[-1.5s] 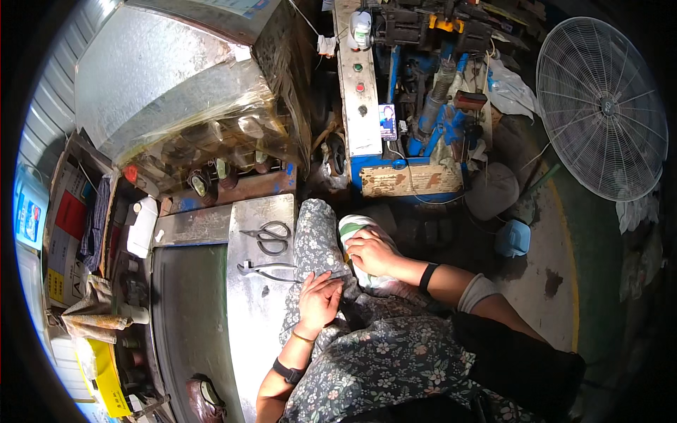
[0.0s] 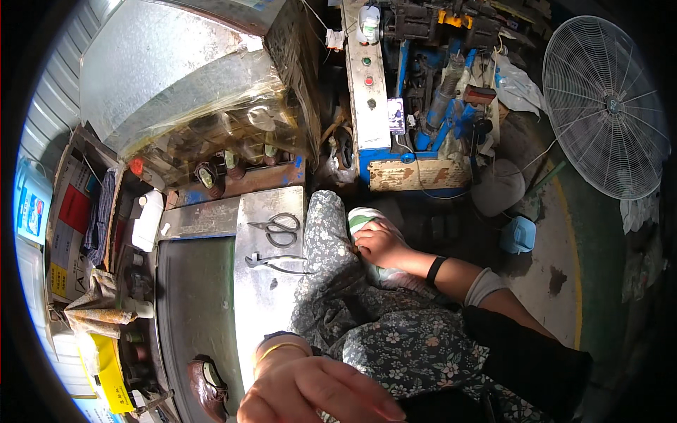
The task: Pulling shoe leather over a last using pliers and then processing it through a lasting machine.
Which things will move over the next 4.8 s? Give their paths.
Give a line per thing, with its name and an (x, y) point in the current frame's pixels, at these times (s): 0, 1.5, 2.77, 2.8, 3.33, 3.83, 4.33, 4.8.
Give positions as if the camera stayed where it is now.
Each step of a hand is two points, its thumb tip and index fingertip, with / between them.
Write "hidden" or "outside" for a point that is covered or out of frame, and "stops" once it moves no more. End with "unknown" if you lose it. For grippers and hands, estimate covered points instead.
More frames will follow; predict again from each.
left hand: outside (354, 293)/(349, 279) stops

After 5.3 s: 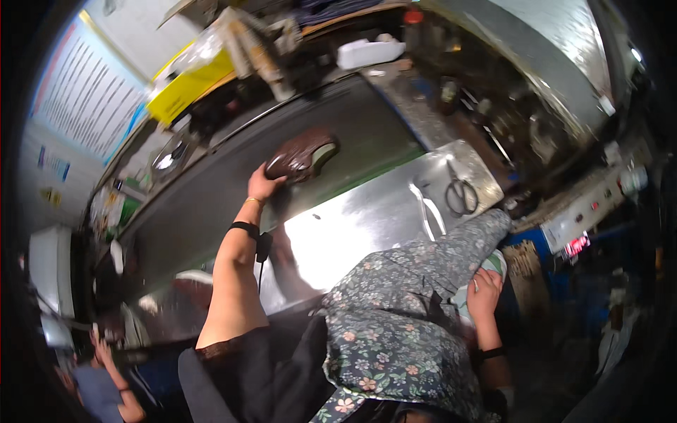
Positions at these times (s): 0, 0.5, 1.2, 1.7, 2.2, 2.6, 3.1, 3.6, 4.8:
brown leather shoe on a last: (301, 155) (407, 191) (524, 367) (556, 375) (571, 376) (555, 349) (536, 318) (528, 297) (521, 307)
left hand: (283, 177)/(268, 163) (314, 190)/(324, 177) (517, 252)/(514, 273) (500, 292)/(508, 269) (481, 306)/(488, 304) (497, 277)/(507, 262) (476, 269)/(494, 241) (473, 267)/(495, 236) (467, 258)/(476, 238)
right hand: (473, 284)/(476, 278) (485, 260)/(487, 251) (495, 298)/(516, 285) (507, 330)/(527, 284) (463, 321)/(464, 301) (504, 281)/(505, 258) (483, 261)/(497, 241) (474, 273)/(487, 268) (479, 267)/(458, 265)

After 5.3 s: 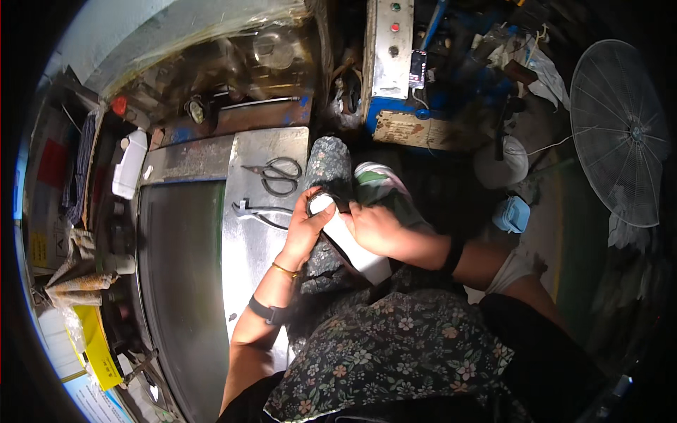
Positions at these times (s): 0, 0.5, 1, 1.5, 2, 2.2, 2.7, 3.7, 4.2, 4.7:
brown leather shoe on a last: (352, 241) (327, 241) (324, 241) (335, 218) (552, 35) (539, 24) (531, 28) (515, 5) (539, 18) (539, 18)
left hand: (332, 208)/(322, 190) (294, 205)/(294, 222) (296, 234)/(293, 221) (267, 223)/(296, 204) (353, 262)/(353, 256) (353, 257)/(353, 253) (354, 255)/(353, 251) (215, 345)/(197, 345) (228, 374)/(219, 382) (223, 348)/(215, 354)
right hand: (343, 219)/(355, 207) (319, 223)/(330, 197) (323, 229)/(328, 200) (350, 256)/(338, 196) (533, 69)/(542, 38) (528, 51)/(534, 25) (508, 53)/(517, 30) (504, 22)/(508, 3) (390, 185)/(385, 176) (375, 214)/(371, 209)

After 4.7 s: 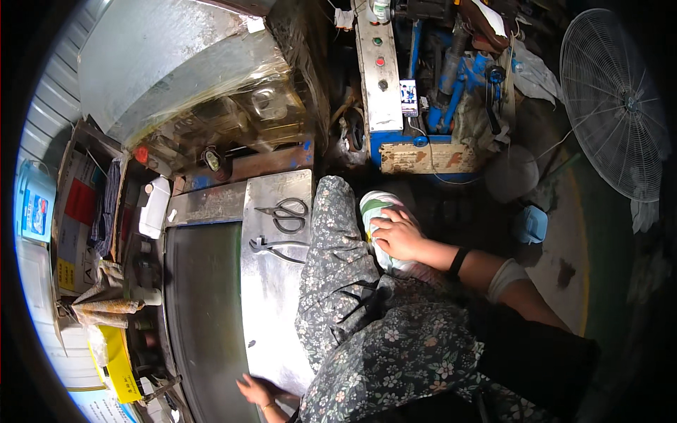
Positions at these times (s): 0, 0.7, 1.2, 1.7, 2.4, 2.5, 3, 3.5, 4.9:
brown leather shoe on a last: (484, 23) (484, 23) (484, 23) (484, 23) (489, 36) (488, 34) (352, 210) (362, 260) (285, 143)
small dark scrap: (252, 344) (260, 332) (265, 323) hidden hidden hidden (229, 306) stops
left hand: (245, 376)/(237, 382) (278, 327)/(273, 317) (267, 327)/(266, 321) (276, 321)/(280, 322) (257, 320)/(260, 318) (243, 318)/(244, 314) (268, 234)/(280, 213) (334, 212)/(353, 217) (253, 396)/(240, 399)
right hand: (381, 243)/(377, 239) (379, 242)/(376, 239) (378, 243)/(375, 240) (384, 235)/(377, 228) (496, 64)/(500, 35) (497, 66)/(498, 37) (375, 254)/(378, 206) (363, 195)/(355, 214) (328, 282)/(322, 280)

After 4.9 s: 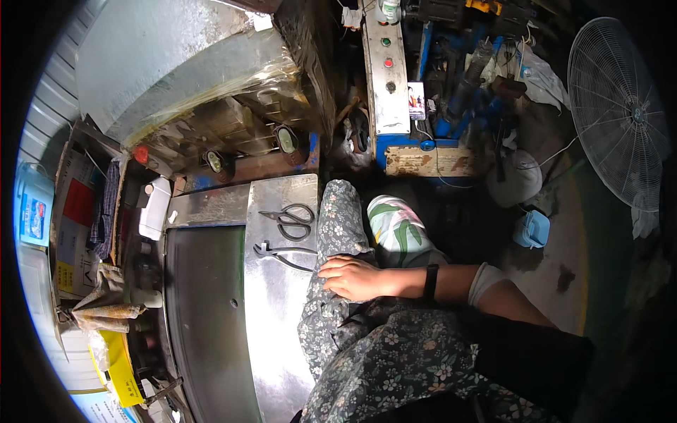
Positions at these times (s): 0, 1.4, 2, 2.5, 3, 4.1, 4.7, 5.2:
brown leather shoe on a last: hidden (372, 288) (370, 285) (359, 284) (365, 288) (354, 274) (360, 324) (366, 306)
metal lasting pliers: (279, 254) (279, 254) (279, 254) (279, 254) (279, 254) (279, 254) (270, 251) (309, 243)
left hand: (255, 398)/(241, 402) (363, 270)/(317, 234) (356, 269)/(322, 241) (337, 275)/(305, 240) (340, 259)/(330, 240) (363, 284)/(331, 252) (355, 313)/(345, 305) (342, 310)/(332, 310)
right hand: (334, 289)/(327, 287) (343, 261)/(341, 244) (342, 269)/(327, 244) (333, 270)/(320, 240) (358, 240)/(352, 255) (349, 247)/(355, 226) (285, 279)/(284, 261) (317, 252)/(323, 257)

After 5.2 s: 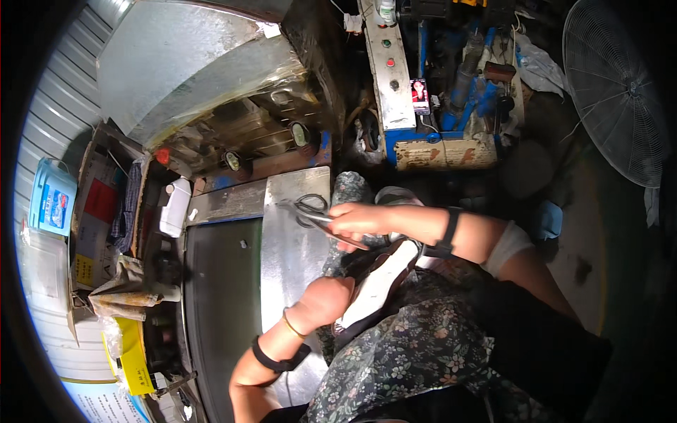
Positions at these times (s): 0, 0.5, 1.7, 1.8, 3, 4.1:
metal lasting pliers: (320, 223) (416, 263) (335, 274) (333, 274) (389, 272) (404, 286)
left hand: (353, 289)/(343, 290) (359, 291)/(352, 287) (375, 305)/(371, 286) (375, 305)/(371, 287) (371, 296)/(365, 282) (383, 285)/(381, 267)
right hand: (329, 232)/(335, 238) (424, 281)/(430, 272) (359, 289)/(363, 280) (358, 288)/(361, 279) (400, 283)/(421, 287) (422, 298)/(430, 285)

